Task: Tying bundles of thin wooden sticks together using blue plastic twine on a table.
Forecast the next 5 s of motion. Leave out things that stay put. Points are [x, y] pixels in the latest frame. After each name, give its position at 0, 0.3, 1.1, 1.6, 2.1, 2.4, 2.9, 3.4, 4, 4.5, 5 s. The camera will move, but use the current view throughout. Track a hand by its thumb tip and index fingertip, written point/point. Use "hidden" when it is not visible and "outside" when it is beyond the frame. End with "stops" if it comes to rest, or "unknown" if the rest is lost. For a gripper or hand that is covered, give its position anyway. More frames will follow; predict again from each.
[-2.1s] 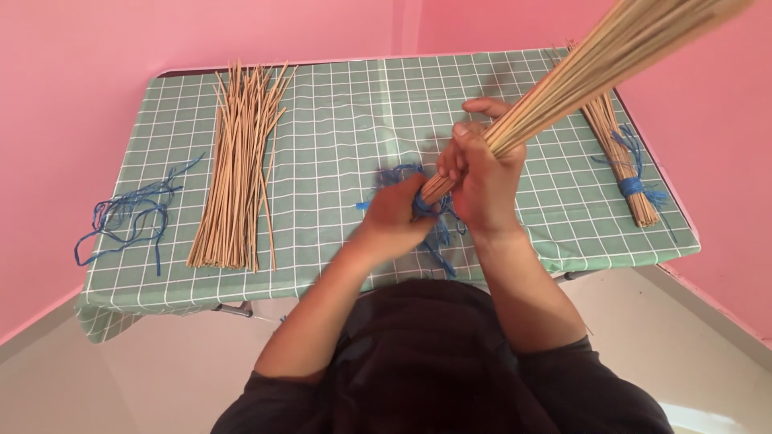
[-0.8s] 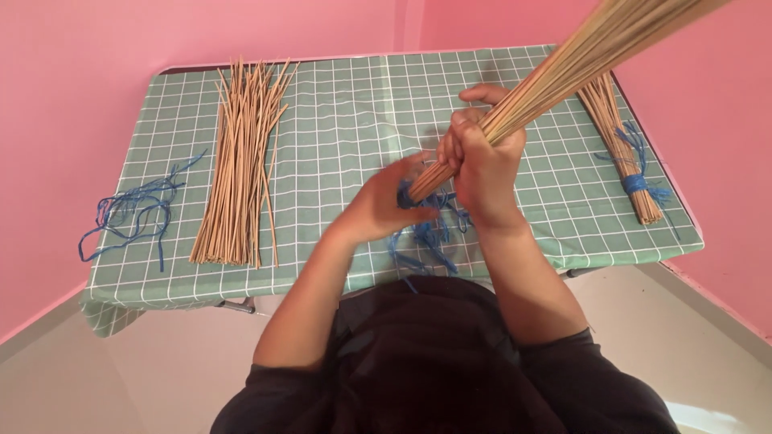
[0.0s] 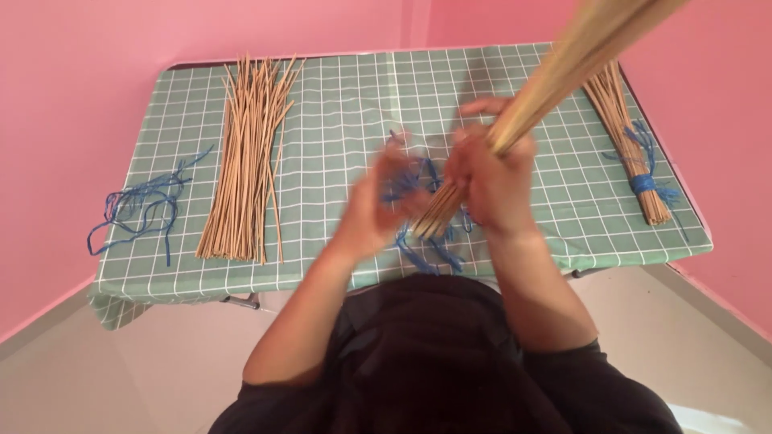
bundle of thin wooden sticks: [531, 102] [462, 104] [194, 136] [221, 149] [219, 147] [212, 165] hidden hidden hidden hidden hidden
bundle of thin wooden sticks: [622, 133] [622, 133] [622, 133] [622, 133] [622, 133] [620, 132] [625, 122] [563, 81] [405, 84] [413, 91] [414, 88]
blue plastic twine tie: [643, 182] [643, 182] [643, 182] [643, 182] [643, 182] [642, 183] [643, 178] [542, 168] [407, 157] [411, 168] [417, 167]
left hand: [426, 204]/[410, 142] [443, 227]/[438, 198] [207, 207]/[187, 209] [223, 200]/[196, 201] [233, 198]/[198, 191] [333, 219]/[325, 198] [361, 235]/[354, 220] [416, 213]/[406, 188] [390, 144]/[413, 127] [399, 153]/[417, 173] [406, 167]/[419, 179]
right hand: [461, 135]/[466, 107] [409, 163]/[416, 147] [504, 204]/[502, 194] [525, 212]/[524, 205] [540, 213]/[542, 207] [625, 185]/[660, 170] [639, 196]/[665, 161] [519, 178]/[578, 142] [435, 181]/[450, 156] [424, 172]/[425, 168] [429, 167]/[429, 166]

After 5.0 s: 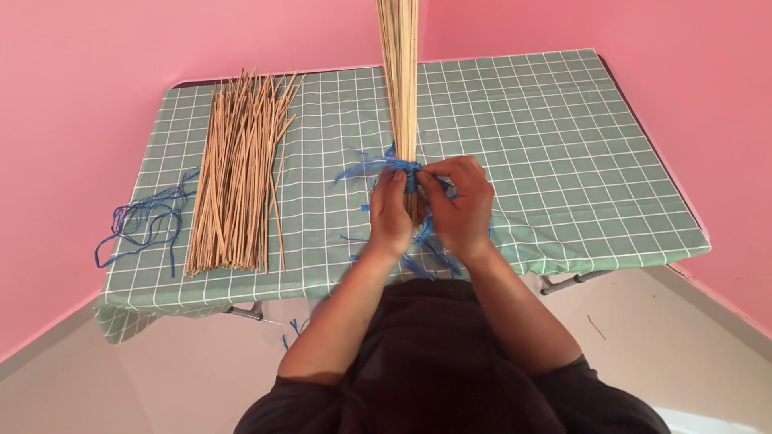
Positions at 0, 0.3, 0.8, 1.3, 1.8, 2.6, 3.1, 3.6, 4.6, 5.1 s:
bundle of thin wooden sticks: [403, 96] [418, 97] [431, 95] [425, 92] [450, 94] [565, 95] [563, 102] [552, 99] [565, 125] [453, 115]
blue plastic twine tie: [409, 172] [411, 173] [411, 171] [403, 172] [400, 181] [437, 171] [425, 189] [425, 196] [410, 187] hidden
left hand: [401, 173]/[414, 184] [408, 179]/[418, 192] [410, 180]/[417, 189] [406, 185]/[393, 152] [419, 186]/[411, 158] [350, 158]/[348, 161] [456, 203]/[444, 168] [456, 204]/[436, 177] [430, 208]/[399, 114] [443, 222]/[438, 205]
right hand: [423, 172]/[423, 171] [421, 174]/[434, 148] [426, 169]/[423, 166] [411, 180]/[405, 163] [469, 143]/[506, 93] [486, 107]/[491, 90] [464, 119]/[472, 105] [452, 125]/[451, 109] [510, 129]/[515, 107] [420, 182]/[453, 119]

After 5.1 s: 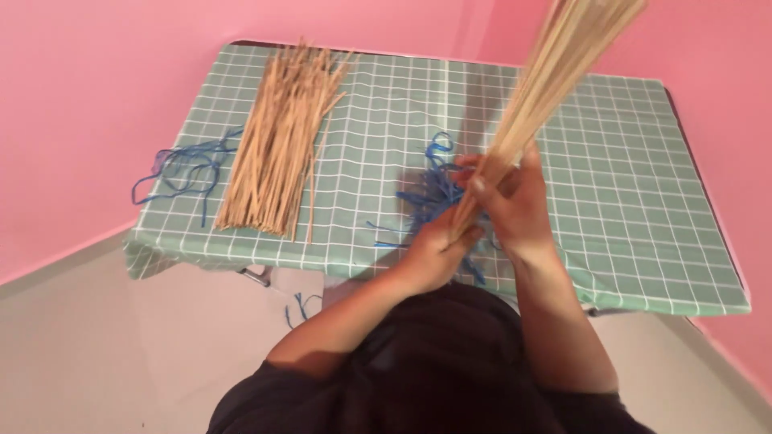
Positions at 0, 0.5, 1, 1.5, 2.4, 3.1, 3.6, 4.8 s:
bundle of thin wooden sticks: [526, 118] [326, 111] [334, 127] [345, 142] [345, 142] [345, 142] [345, 142] hidden
left hand: [486, 225]/[484, 207] [316, 179]/[300, 168] [330, 191]/[305, 160] [383, 196]/[364, 169] [402, 211]/[389, 184] [404, 215]/[390, 187] [230, 173]/[217, 165] [301, 172]/[282, 159]
right hand: [474, 180]/[519, 123] [495, 236]/[507, 203] [514, 235]/[522, 211] [522, 231]/[528, 213] [569, 195]/[588, 182] [569, 198]/[592, 186] [568, 211]/[589, 200] [501, 211]/[514, 185]

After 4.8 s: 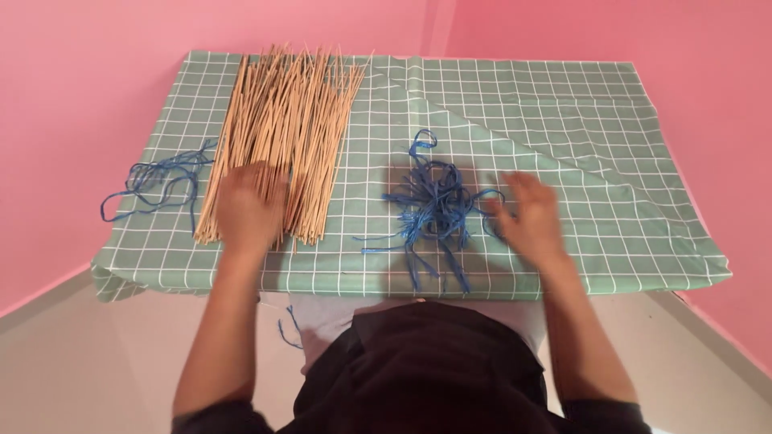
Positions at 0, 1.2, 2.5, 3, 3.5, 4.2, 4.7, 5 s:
handful of thin wooden sticks: hidden hidden [241, 128] [227, 120] [324, 103] [359, 97] [474, 132] [491, 130]
left hand: [284, 178]/[263, 165] [254, 176]/[246, 178] [254, 164]/[232, 164] [234, 164]/[224, 173] [358, 158]/[365, 174] [376, 169]/[381, 181] [464, 246]/[450, 273] [441, 246]/[440, 239]
right hand: [489, 202]/[500, 176] [423, 241]/[426, 211] [422, 241]/[426, 212] [421, 240]/[426, 211] [422, 241]/[425, 211] [429, 224]/[441, 198] [423, 185]/[407, 172] [421, 174]/[409, 169]

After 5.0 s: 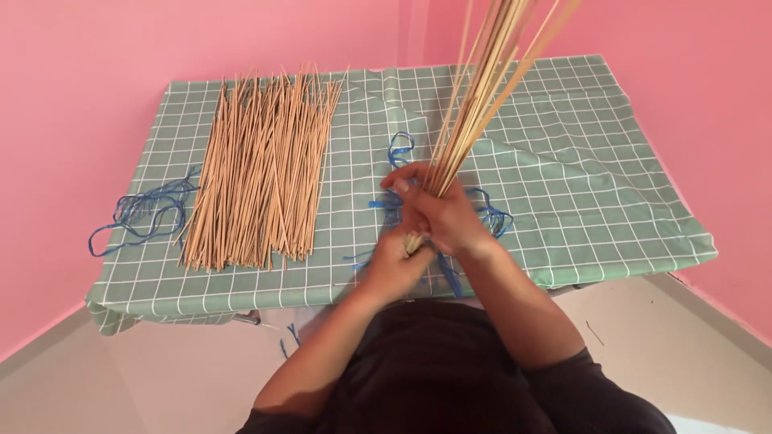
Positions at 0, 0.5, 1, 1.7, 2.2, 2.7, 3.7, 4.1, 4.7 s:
handful of thin wooden sticks: [464, 133] [429, 135] [373, 132] [417, 129] [449, 142] [463, 140] [592, 120] [594, 111] [593, 103]
left hand: [430, 251]/[428, 244] [422, 230]/[428, 233] [390, 225]/[399, 220] [426, 222]/[433, 219] [451, 247]/[441, 247] [439, 226]/[442, 232] [370, 197]/[359, 176] [271, 207]/[246, 209] [257, 201]/[245, 207]
right hand: [400, 182]/[388, 178] [398, 210]/[392, 186] [508, 134]/[524, 120] [442, 201]/[425, 150] [428, 216]/[417, 206] [423, 203]/[413, 207] [506, 165]/[498, 173] [541, 161]/[539, 165] [540, 160]/[536, 167]

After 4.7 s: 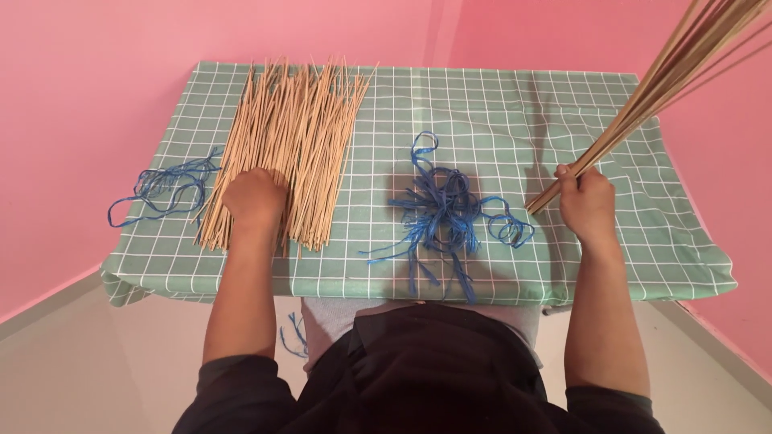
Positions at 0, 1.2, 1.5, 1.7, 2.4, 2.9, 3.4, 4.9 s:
handful of thin wooden sticks: [627, 118] [627, 121] [628, 120] [630, 121] [634, 116] [645, 128] [533, 118] [412, 105]
handful of thin wooden sticks: hidden [245, 138] [239, 122] [239, 102] [350, 110] [407, 116] [477, 122] [412, 105]
left hand: [277, 185]/[263, 190] [250, 169]/[227, 171] [250, 153]/[229, 168] [247, 138]/[245, 150] [374, 170]/[375, 184] [410, 160]/[420, 174] [462, 164]/[476, 194] [427, 206]/[426, 205]
right hand: [565, 170]/[560, 177] [566, 168]/[558, 178] [568, 168]/[560, 177] [568, 168]/[560, 177] [567, 169]/[559, 179] [575, 162]/[567, 175] [458, 166]/[447, 180] [376, 159]/[375, 150]

